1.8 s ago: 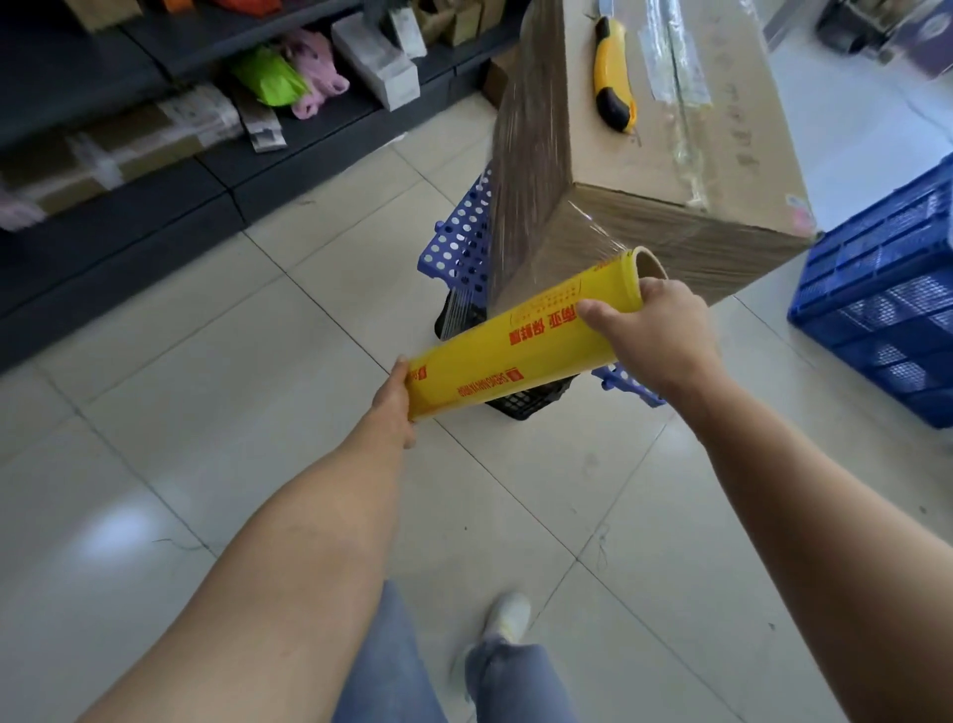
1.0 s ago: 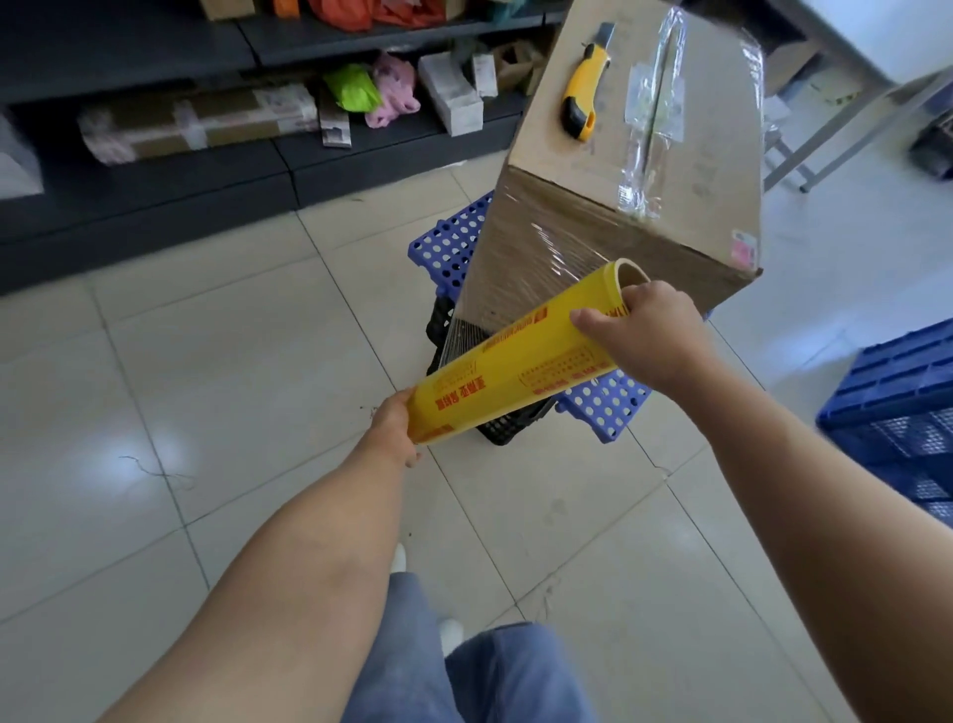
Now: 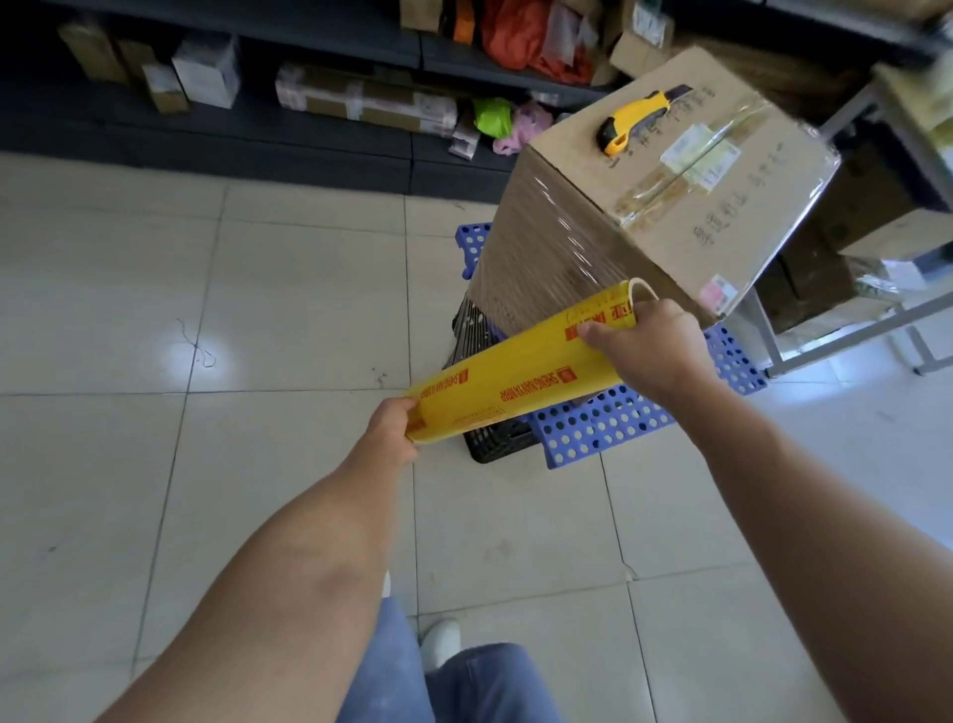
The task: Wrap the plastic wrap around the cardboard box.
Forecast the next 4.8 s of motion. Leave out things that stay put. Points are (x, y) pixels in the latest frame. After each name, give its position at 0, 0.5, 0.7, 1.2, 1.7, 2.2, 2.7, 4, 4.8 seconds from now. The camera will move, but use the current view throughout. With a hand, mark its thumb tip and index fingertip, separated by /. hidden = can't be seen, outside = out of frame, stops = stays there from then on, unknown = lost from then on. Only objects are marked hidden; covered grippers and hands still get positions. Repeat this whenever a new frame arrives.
yellow roll of plastic wrap: (527, 365) (583, 396) (602, 412) (629, 416) (687, 415) (703, 403) (727, 396) (782, 345) (802, 336)
left hand: (421, 399)/(415, 401) (470, 438)/(454, 455) (494, 468)/(480, 472) (517, 474)/(514, 473) (587, 487)/(585, 486) (604, 480)/(599, 486) (632, 477)/(617, 479) (727, 445)/(724, 445) (753, 435)/(732, 435)
right hand: (588, 315)/(613, 342) (647, 361)/(676, 373) (680, 381)/(693, 379) (709, 385)/(719, 364) (773, 390)/(781, 376) (786, 382)/(775, 348) (840, 399)/(846, 361) (878, 311)/(830, 279) (902, 287)/(865, 270)

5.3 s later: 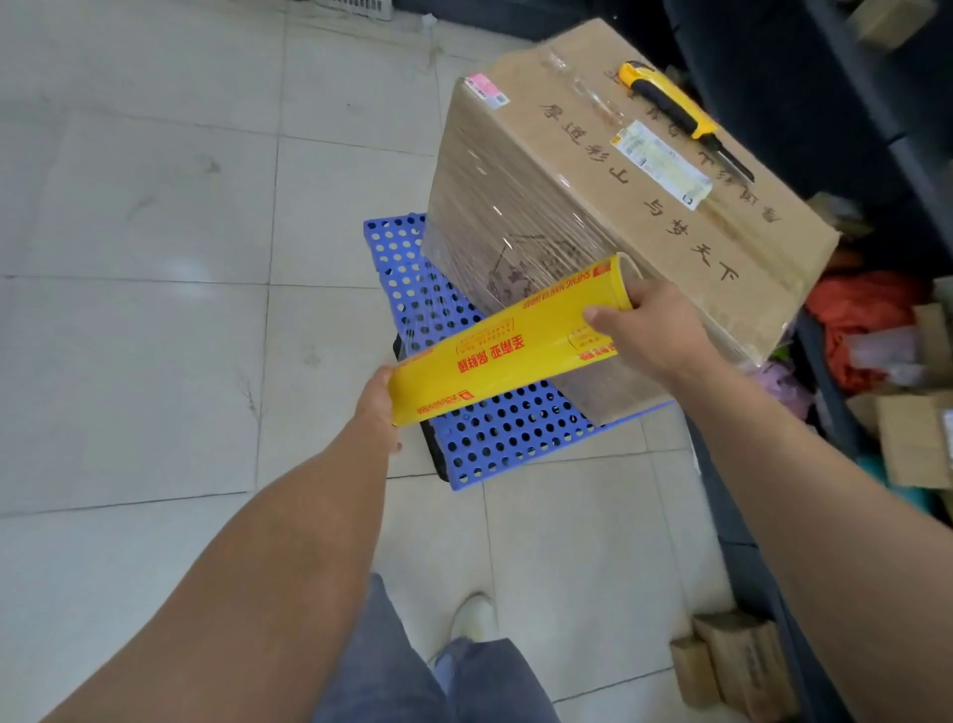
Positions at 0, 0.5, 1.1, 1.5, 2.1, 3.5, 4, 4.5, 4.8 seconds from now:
yellow roll of plastic wrap: (512, 346) (556, 390) (591, 428) (615, 439) (670, 453) (733, 433) (747, 420) (765, 418) (786, 418)
left hand: (396, 363)/(394, 388) (430, 427)/(437, 437) (452, 442)/(452, 454) (490, 466)/(475, 470) (548, 494)/(532, 500) (630, 474)/(606, 485) (651, 470)/(627, 489) (669, 470)/(646, 489) (715, 480)/(690, 491)
right hand: (587, 304)/(603, 321) (651, 355)/(677, 372) (680, 386)/(739, 431) (708, 413)/(727, 421) (775, 459)/(768, 437) (829, 427)/(823, 418) (843, 407)/(833, 394) (861, 411)/(857, 395) (874, 400)/(868, 391)

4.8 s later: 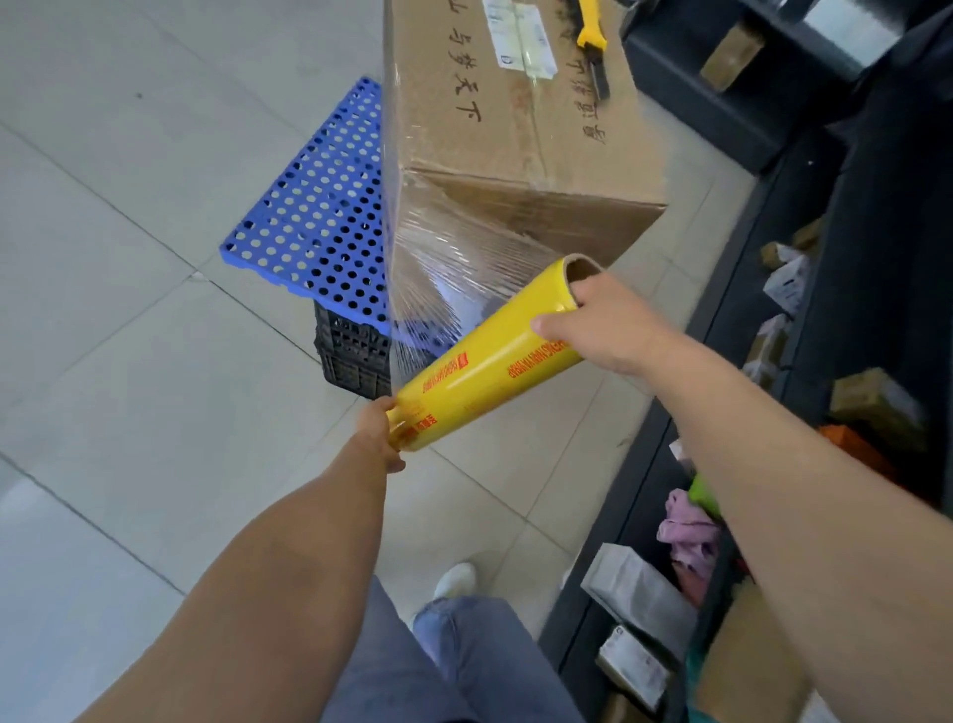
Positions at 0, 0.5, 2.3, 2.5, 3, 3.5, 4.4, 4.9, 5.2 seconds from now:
yellow roll of plastic wrap: (491, 356) (516, 355) (591, 342) (604, 344) (638, 328) (640, 283) (649, 239) (651, 209) (672, 188)
left hand: (406, 399)/(396, 415) (423, 389)/(407, 413) (507, 412)/(502, 436) (543, 417)/(539, 426) (559, 414)/(562, 438) (598, 397)/(587, 409) (641, 335)/(634, 354) (652, 291)/(648, 294) (673, 283)/(665, 282)
right hand: (527, 321)/(549, 333) (562, 319)/(595, 312) (661, 309)/(617, 288) (663, 305)/(622, 297) (749, 289)/(676, 293) (748, 243)/(678, 232) (705, 185)/(682, 171) (704, 144)/(671, 142) (715, 124)/(711, 100)

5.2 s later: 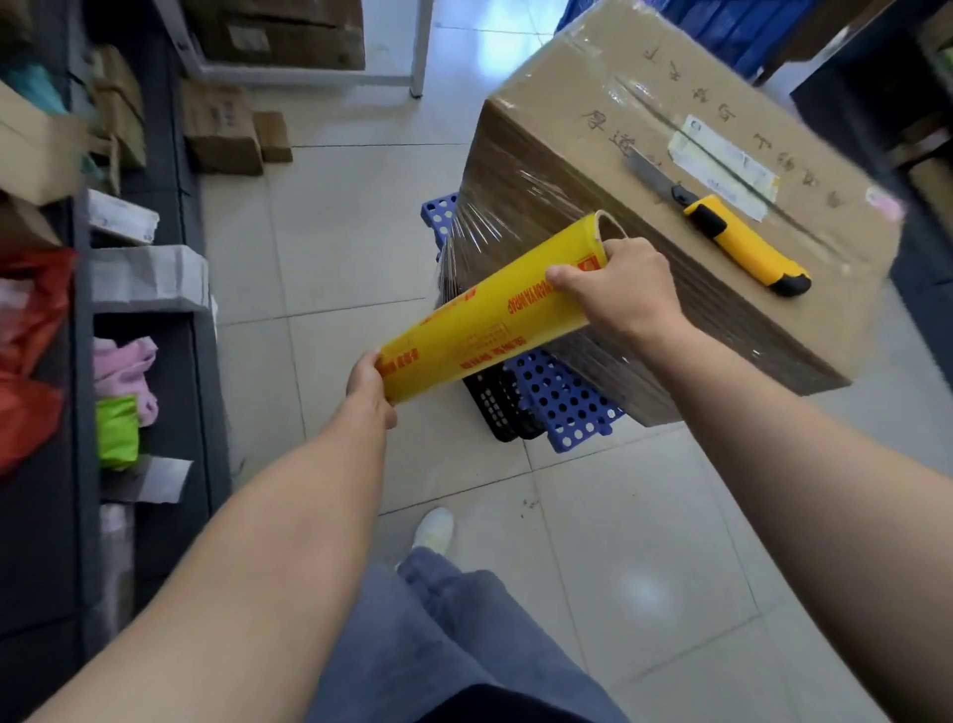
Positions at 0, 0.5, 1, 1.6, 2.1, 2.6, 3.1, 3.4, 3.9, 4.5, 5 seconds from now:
yellow roll of plastic wrap: (496, 313) (502, 353) (546, 362) (599, 392) (617, 426) (655, 444) (701, 476) (723, 483) (750, 488) (806, 470) (840, 451)
left hand: (383, 351)/(390, 364) (376, 388)/(377, 401) (412, 399)/(399, 415) (468, 441)/(459, 464) (478, 458)/(474, 474) (521, 473)/(505, 491) (565, 526)/(551, 531) (597, 537)/(581, 539) (624, 537)/(606, 539) (691, 537)/(661, 542) (738, 511)/(713, 506)
right hand: (547, 262)/(582, 286) (570, 306)/(602, 329) (638, 322)/(657, 324) (690, 347)/(701, 352) (697, 389)/(757, 416) (750, 443)/(751, 433) (823, 476)/(805, 461) (841, 483)/(833, 474) (875, 501)/(859, 469) (930, 472)/(918, 461) outside/(928, 436)

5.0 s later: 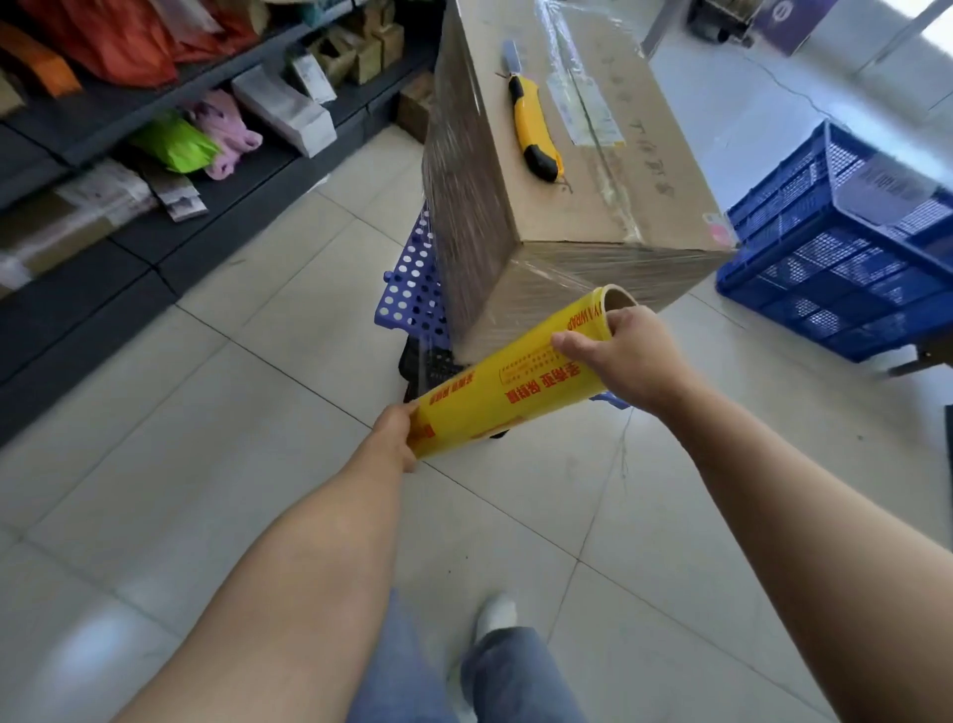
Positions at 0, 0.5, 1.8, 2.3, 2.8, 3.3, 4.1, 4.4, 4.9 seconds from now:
yellow roll of plastic wrap: (518, 374) (570, 390) (664, 380) (681, 368) (710, 339) (716, 316) (783, 317) (804, 323) (798, 322)
left hand: (422, 403)/(420, 409) (479, 437)/(483, 451) (580, 442)/(573, 455) (594, 422)/(575, 452) (627, 397)/(615, 422) (643, 388)/(632, 395) (691, 347)/(706, 343) (737, 327)/(730, 323) (738, 321)/(729, 316)
right hand: (546, 331)/(566, 355) (612, 360)/(642, 363) (741, 356)/(739, 347) (760, 336)/(765, 328) (793, 317)/(783, 304) (791, 306)/(830, 293) (791, 293)/(791, 285) (807, 305)/(812, 299) (801, 314)/(802, 306)

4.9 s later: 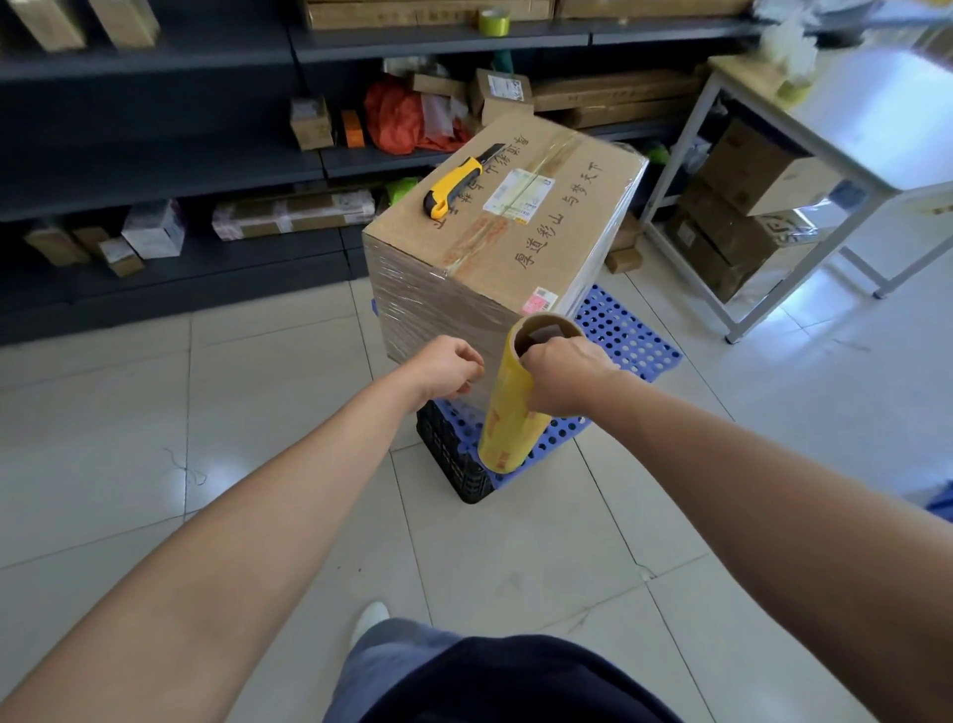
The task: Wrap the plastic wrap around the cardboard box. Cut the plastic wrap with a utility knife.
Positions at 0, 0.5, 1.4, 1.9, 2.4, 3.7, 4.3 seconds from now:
yellow roll of plastic wrap: (524, 394) (517, 385) (499, 371) (501, 376) (496, 389) (506, 394) (517, 394)
yellow and black utility knife: (457, 183) (457, 183) (461, 177) (474, 164) (444, 242) (467, 411) (451, 444)
left hand: (481, 367)/(485, 365) (469, 318)/(475, 317) (460, 192)/(439, 184) (456, 181)/(453, 163) (420, 284)/(422, 252) (454, 422)/(465, 401) (423, 457)/(437, 436)
right hand: (531, 389)/(537, 382) (497, 371)/(529, 376) (500, 321)/(528, 334) (508, 323)/(525, 348) (496, 350)/(511, 366) (520, 358)/(530, 368) (536, 351)/(544, 366)

